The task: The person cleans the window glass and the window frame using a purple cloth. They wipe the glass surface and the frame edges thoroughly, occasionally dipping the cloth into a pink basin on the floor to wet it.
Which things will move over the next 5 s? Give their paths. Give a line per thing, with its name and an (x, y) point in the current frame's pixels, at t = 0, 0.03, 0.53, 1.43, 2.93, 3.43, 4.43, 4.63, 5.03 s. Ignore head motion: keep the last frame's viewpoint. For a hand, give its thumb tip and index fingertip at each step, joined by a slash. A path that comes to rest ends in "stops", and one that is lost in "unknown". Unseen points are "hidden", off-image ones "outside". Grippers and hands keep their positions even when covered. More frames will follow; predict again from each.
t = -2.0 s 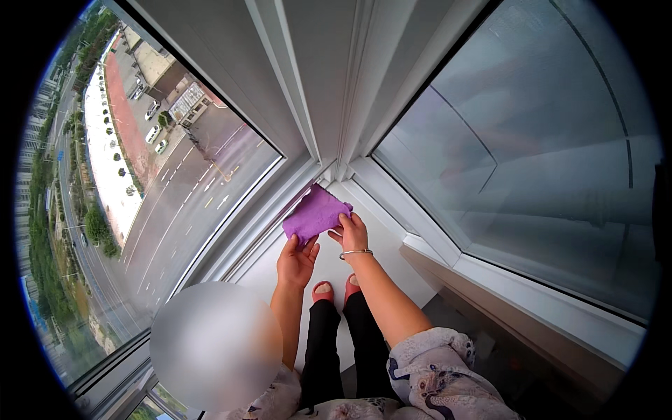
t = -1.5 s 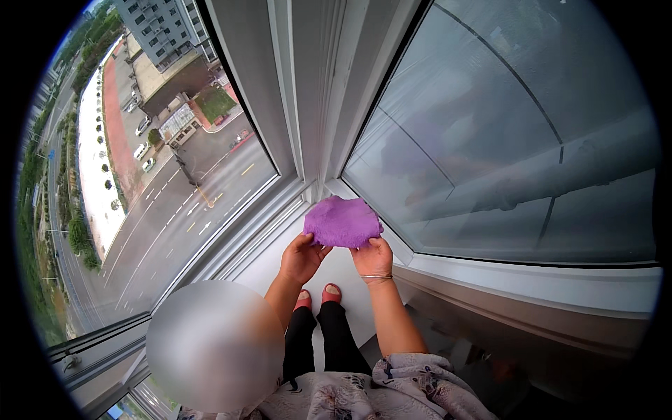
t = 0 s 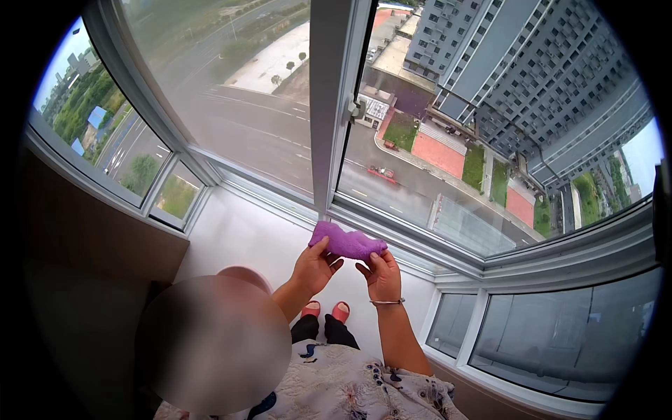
purple cloth: (348, 243) (345, 244) (314, 177) (416, 191) (499, 256) (543, 272) (387, 222) (395, 220) (384, 231)
sliding mesh window screen: (236, 89) (236, 89) (242, 52) (324, 56) (492, 145) (492, 145) (472, 158) (463, 156) (433, 174)
left hand: (322, 235)/(331, 232) (321, 235)/(330, 232) (292, 172)/(300, 165) (437, 202)/(439, 202) (482, 256)/(482, 254) (305, 159)/(313, 148) (319, 117)/(306, 98) (327, 122)/(314, 99) (330, 138)/(317, 103)
right hand: (374, 255)/(373, 245) (373, 254)/(371, 244) (339, 190)/(336, 184) (435, 211)/(428, 194) (516, 272)/(517, 262) (560, 279)/(558, 271) (422, 221)/(417, 211) (418, 212)/(411, 201) (408, 222)/(402, 211)

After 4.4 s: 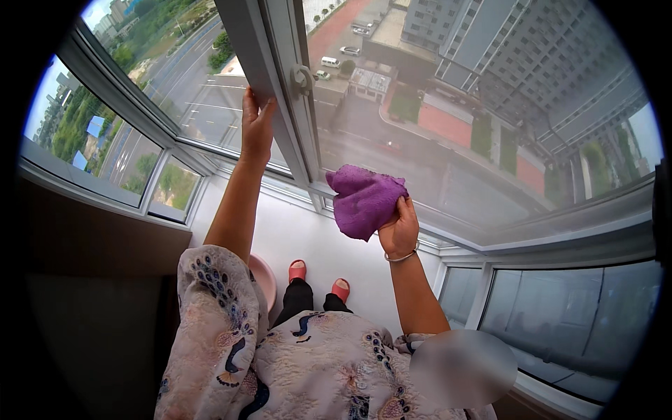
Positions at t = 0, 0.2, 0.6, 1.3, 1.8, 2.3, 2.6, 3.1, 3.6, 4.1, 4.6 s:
purple cloth: (364, 199) (374, 197) (365, 209) (319, 204) (283, 187) (268, 175) (237, 162) (170, 163) (172, 153) (172, 175) (186, 146)
sliding mesh window screen: (452, 121) (441, 119) (409, 142) (428, 115) (447, 113) (356, 150) stops
left hand: (273, 98)/(261, 80) (280, 101)/(267, 80) (284, 117)/(270, 83) (291, 133)/(282, 95) (310, 149)/(290, 101) (236, 164)/(235, 143) (186, 178)/(189, 171) (159, 165)/(175, 174) (161, 152)/(171, 153) (164, 168)/(170, 169) (180, 147)/(183, 148)
right hand: (404, 196)/(398, 185) (398, 186)/(391, 174) (391, 198)/(383, 185) (339, 182)/(328, 175) (306, 163)/(297, 159) (276, 158)/(268, 155) (247, 144)/(240, 141) (183, 152)/(178, 148) (187, 153)/(181, 150) (182, 170)/(182, 171) (191, 148)/(194, 148)

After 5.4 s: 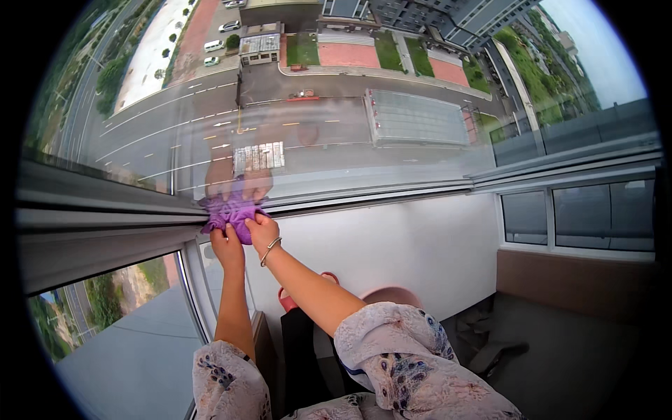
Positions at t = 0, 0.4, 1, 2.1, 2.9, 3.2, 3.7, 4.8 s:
purple cloth: (233, 215) (351, 205) (449, 194) (303, 233) (293, 268) (245, 283) (200, 277) (204, 278)
left hand: (232, 224)/(231, 224) (339, 213)/(337, 217) (444, 204)/(442, 208) (284, 240)/(289, 234) (269, 289)/(275, 280) (245, 316)/(247, 308) (207, 304)/(209, 299) (233, 295)/(220, 297)
right hand: (250, 219)/(247, 216) (366, 201)/(363, 197) (457, 193)/(457, 192) (331, 232)/(324, 219) (310, 252)/(298, 247) (263, 266)/(256, 260) (202, 251)/(202, 251) (205, 266)/(195, 248)

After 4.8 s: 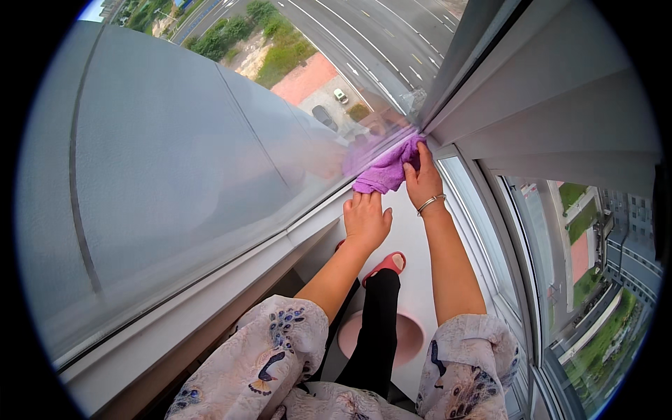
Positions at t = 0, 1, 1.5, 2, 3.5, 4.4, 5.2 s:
purple cloth: (387, 168) (318, 225) (362, 186) (401, 158) (318, 232) (301, 232) (346, 196)
left hand: (386, 211)/(376, 197) (326, 250)/(309, 241) (378, 222)/(359, 203) (401, 203)/(391, 184) (321, 252)/(308, 248) (325, 250)/(295, 237) (354, 218)/(334, 204)
right hand: (405, 165)/(417, 142) (338, 239)/(332, 216) (392, 200)/(384, 171) (416, 173)/(424, 142) (338, 234)/(333, 220) (322, 237)/(310, 228) (367, 196)/(354, 187)

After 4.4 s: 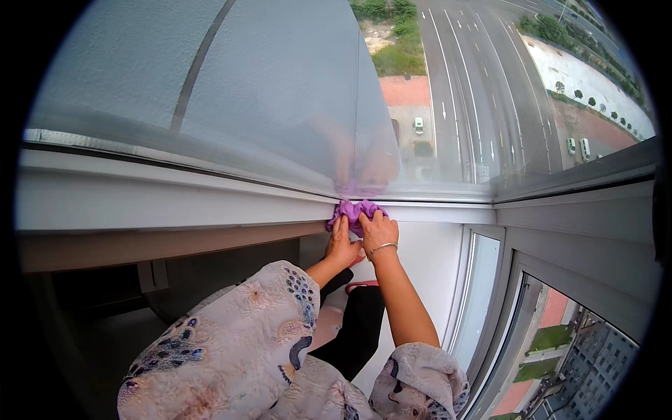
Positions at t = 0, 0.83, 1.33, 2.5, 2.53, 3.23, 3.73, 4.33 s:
purple cloth: (355, 214) (410, 213) (464, 215) (469, 209) (470, 211) (424, 218) (384, 264) (453, 305)
left hand: (361, 240)/(346, 214) (405, 232)/(398, 212) (450, 238)/(453, 214) (452, 231)/(462, 211) (451, 232)/(461, 212) (403, 237)/(404, 217) (372, 263)/(371, 249) (460, 273)/(472, 272)
right hand: (369, 229)/(366, 217) (425, 224)/(420, 211) (471, 233)/(483, 219) (474, 227)/(488, 213) (473, 227)/(487, 213) (437, 235)/(449, 215) (401, 277)/(405, 265) (449, 323)/(453, 316)

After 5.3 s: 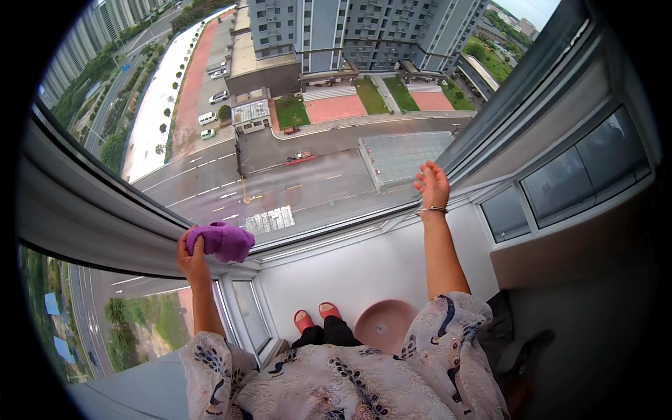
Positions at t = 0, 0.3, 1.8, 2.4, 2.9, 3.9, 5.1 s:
purple cloth: (223, 241) (236, 214) (180, 224) (279, 174) (426, 175) (509, 159) (352, 259)
sliding glass window sash: (299, 115) (299, 115) (329, 54) (408, 93) (483, 90) (513, 114) (472, 146)
left hand: (203, 234)/(199, 225) (204, 215)/(196, 206) (153, 169)/(142, 166) (261, 124)/(251, 112) (434, 122)/(434, 112) (516, 134)/(511, 128) (335, 248)/(339, 245)
right hand: (428, 170)/(427, 165) (400, 150)/(417, 128) (456, 69)/(504, 65) (473, 77)/(513, 68) (431, 145)/(456, 119) (464, 176)/(479, 160) (376, 251)/(364, 252)

